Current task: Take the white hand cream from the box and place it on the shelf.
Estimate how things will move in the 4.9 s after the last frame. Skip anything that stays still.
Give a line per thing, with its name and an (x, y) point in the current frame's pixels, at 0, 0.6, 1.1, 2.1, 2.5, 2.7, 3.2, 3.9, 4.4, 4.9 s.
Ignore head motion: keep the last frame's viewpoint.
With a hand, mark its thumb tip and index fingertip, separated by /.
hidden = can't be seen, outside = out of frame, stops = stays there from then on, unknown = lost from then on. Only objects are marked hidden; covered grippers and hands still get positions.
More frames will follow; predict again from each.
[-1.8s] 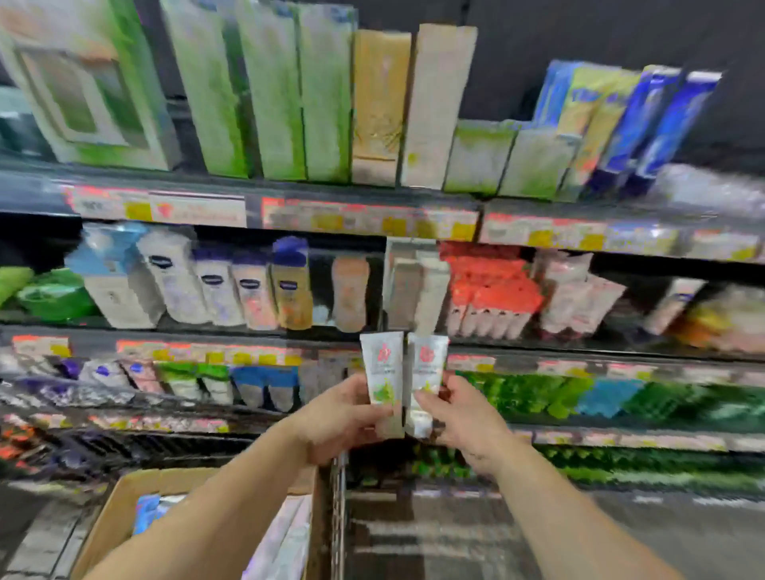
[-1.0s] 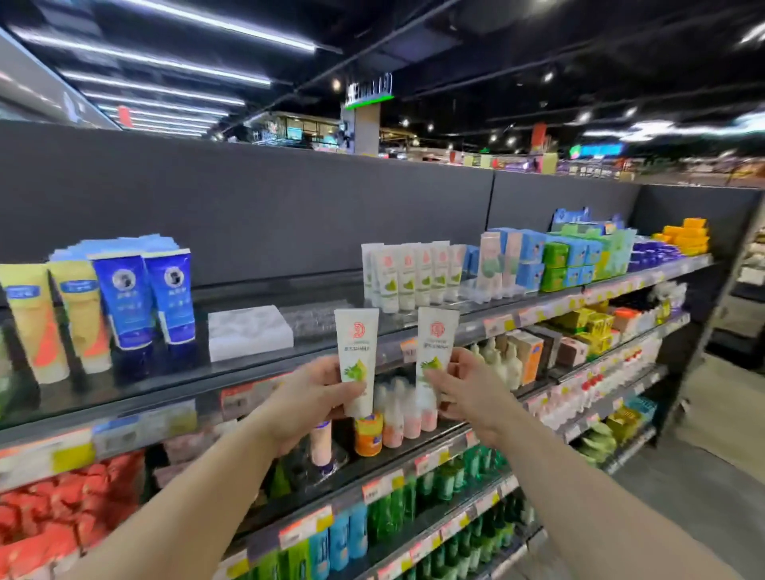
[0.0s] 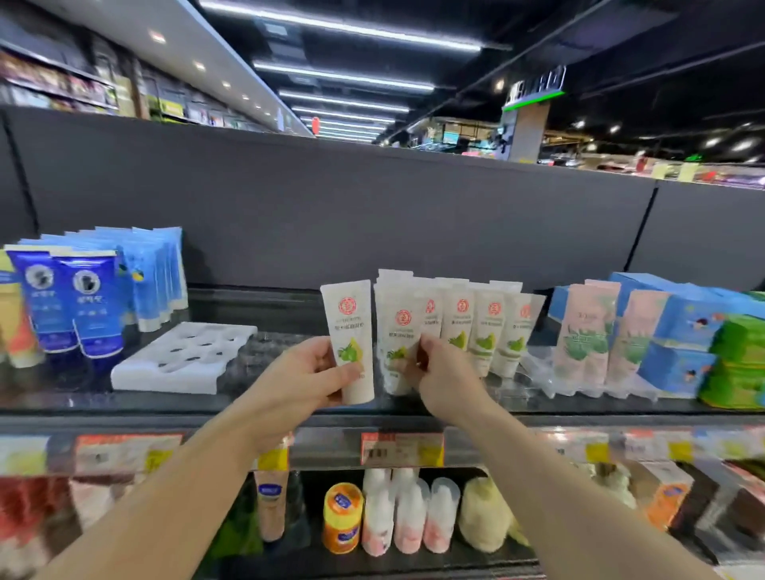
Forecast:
white hand cream tube with green leaf: (349, 340) (406, 336) (402, 338) (401, 339) (387, 340) stops
white hand cream tube with green leaf: (400, 338) (473, 318) (440, 335) (437, 341) (427, 344) stops
left hand: (358, 369)/(367, 351) (414, 364)/(401, 343) (402, 376)/(386, 376) (411, 365)/(386, 338) (227, 443)/(211, 394) outside unknown
right hand: (405, 366)/(403, 363) (451, 319)/(459, 314) (425, 351)/(433, 341) (434, 356)/(444, 335) (288, 416)/(313, 386) outside unknown

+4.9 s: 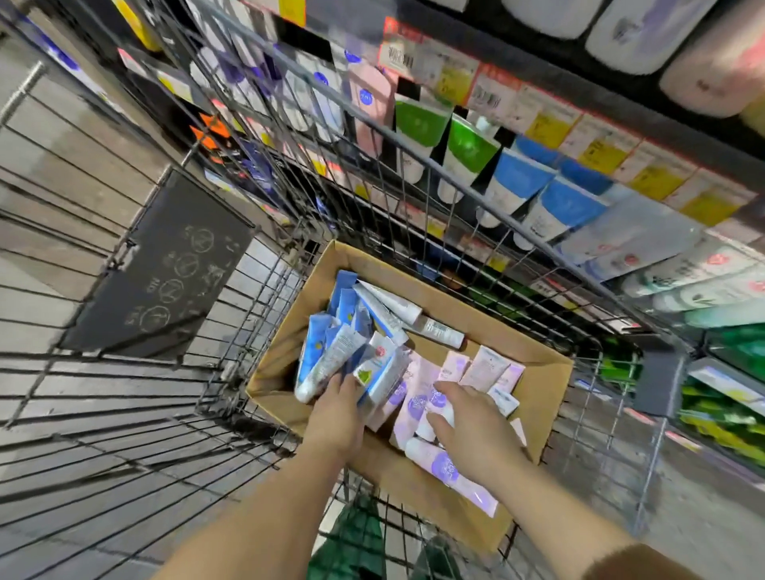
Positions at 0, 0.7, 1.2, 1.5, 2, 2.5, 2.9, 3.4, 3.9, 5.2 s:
white hand cream tube with green leaf: (372, 362) (397, 365) (482, 359) (483, 355) (482, 361) (651, 410) hidden hidden hidden hidden
white hand cream tube with green leaf: (390, 303) (390, 303) (390, 303) (391, 302) (392, 307) (513, 361) outside hidden hidden hidden
blue hand cream tube: (385, 377) (404, 394) (393, 413) (392, 402) (392, 402) (392, 402) hidden hidden hidden hidden
left hand: (364, 398)/(355, 376) (388, 395)/(382, 380) (430, 365)/(421, 352) (410, 303)/(408, 322) (414, 324)/(398, 331) (533, 417)/(528, 405) outside unknown
right hand: (431, 404)/(434, 376) (426, 412)/(425, 393) (457, 376)/(467, 376) (465, 374)/(473, 372) (460, 377)/(468, 373) (584, 437)/(594, 421) outside unknown

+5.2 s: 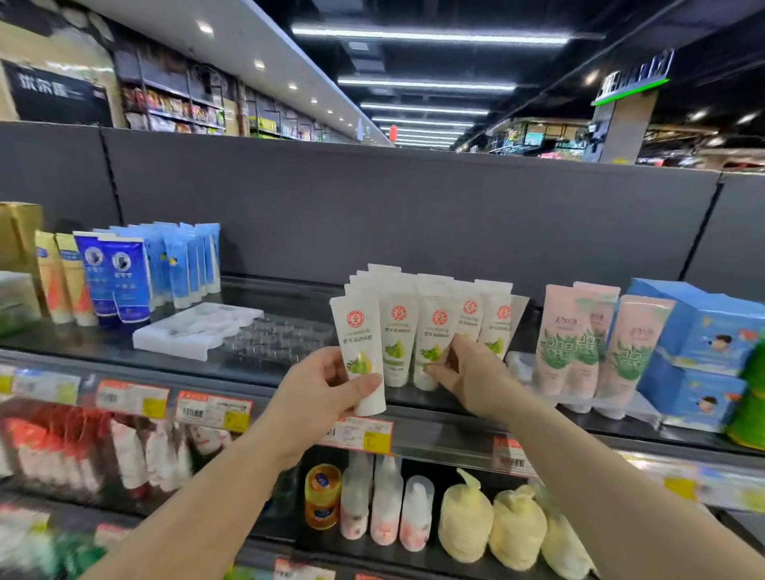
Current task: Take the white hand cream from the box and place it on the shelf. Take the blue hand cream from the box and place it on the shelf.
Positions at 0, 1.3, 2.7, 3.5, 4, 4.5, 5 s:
white hand cream tube with green leaf: (436, 337) (474, 338) (404, 367) hidden hidden hidden hidden
white hand cream tube with green leaf: (360, 350) (365, 327) (298, 345) hidden hidden hidden hidden
left hand: (375, 379)/(371, 355) (390, 358)/(355, 304) (99, 482)/(111, 392) outside outside outside outside
right hand: (428, 363)/(436, 360) (460, 353)/(469, 356) (170, 448)/(240, 400) outside outside outside outside

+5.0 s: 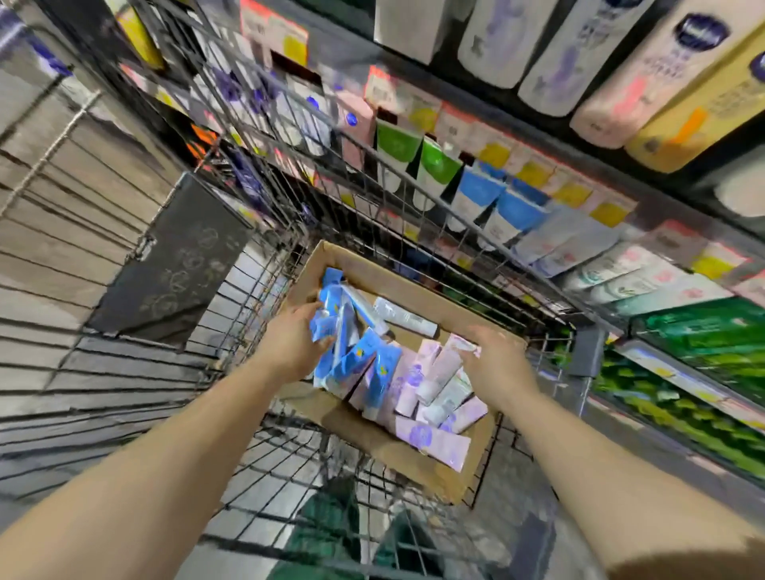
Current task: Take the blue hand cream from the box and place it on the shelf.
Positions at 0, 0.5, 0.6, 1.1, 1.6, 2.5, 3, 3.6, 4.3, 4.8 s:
white hand cream tube with green leaf: (447, 397) (447, 397) (447, 397) (447, 397) (447, 397) (455, 359) (466, 365) (472, 365) (557, 336) outside
pink tube with purple label: (441, 370) (441, 370) (441, 370) (441, 370) (441, 370) (441, 370) (441, 370) (434, 374) (533, 327) outside
left hand: (331, 337)/(320, 306) (362, 367)/(350, 335) (380, 375)/(369, 345) (444, 418)/(422, 369) (444, 429)/(409, 362) (423, 394)/(432, 386) (414, 379)/(400, 373) (428, 402)/(418, 374) (520, 376)/(536, 349) outside
right hand: (463, 348)/(462, 327) (486, 380)/(474, 353) (492, 382)/(478, 357) (483, 376)/(475, 349) (480, 378)/(473, 352) (453, 367)/(450, 368) (463, 368)/(466, 370) (470, 368)/(475, 369) (558, 348)/(562, 345) outside

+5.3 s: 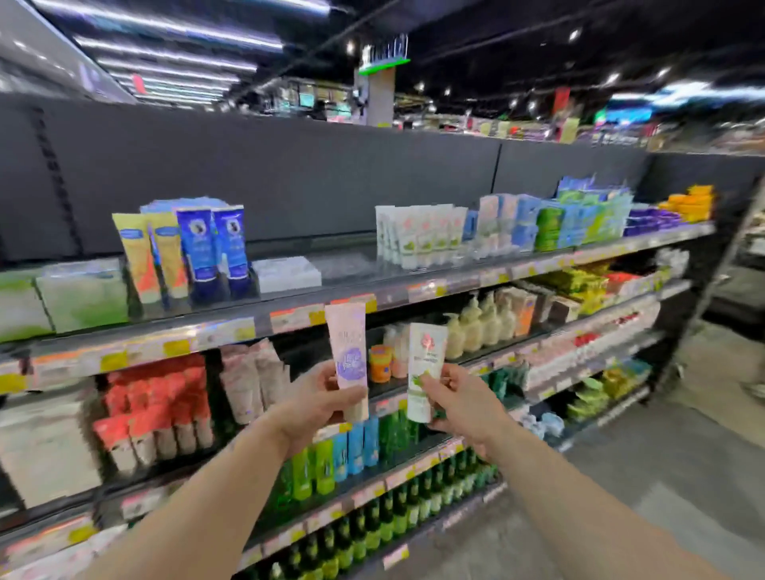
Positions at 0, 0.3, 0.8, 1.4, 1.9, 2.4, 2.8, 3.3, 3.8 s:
white hand cream tube with green leaf: (424, 370) (457, 308) (484, 256) (466, 231) stops
pink tube with purple label: (349, 359) (389, 295) (432, 243) (446, 234) (455, 238) (456, 243) (453, 245) (436, 238) (343, 233)
left hand: (366, 392)/(364, 377) (399, 321)/(402, 312) (439, 264)/(435, 252) (451, 253)/(444, 243) (457, 258)/(454, 247) (459, 262)/(452, 251) (456, 265)/(448, 255) (442, 256)/(434, 248) (353, 255)/(345, 242)
right hand: (420, 377)/(420, 376) (452, 313)/(449, 314) (472, 265)/(475, 261) (462, 244)/(466, 237) (465, 244)/(464, 235) (461, 247)/(460, 234) (460, 255)/(462, 244) (448, 238)/(444, 228) (334, 247)/(332, 241)

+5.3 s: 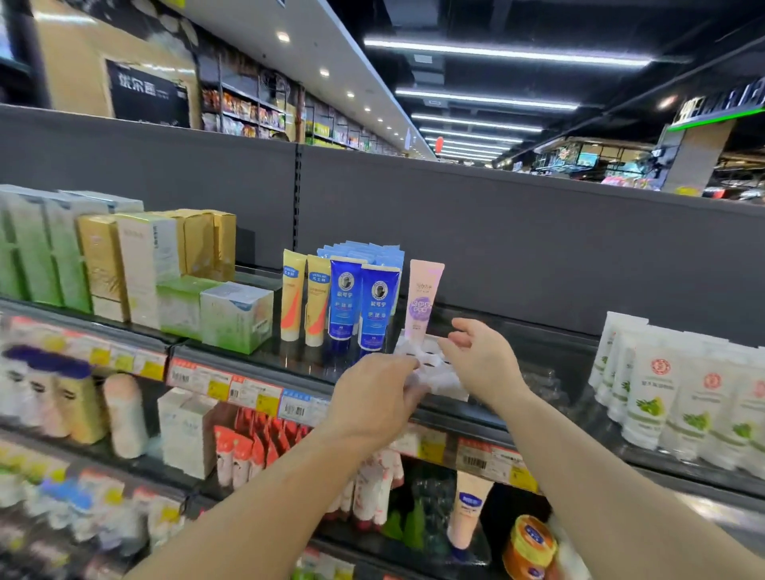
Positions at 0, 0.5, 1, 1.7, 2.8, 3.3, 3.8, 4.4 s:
left hand: (427, 376)/(420, 363) (211, 472)/(199, 437) outside outside outside outside outside outside
right hand: (441, 338)/(452, 317) (226, 444)/(233, 423) outside outside outside outside outside outside

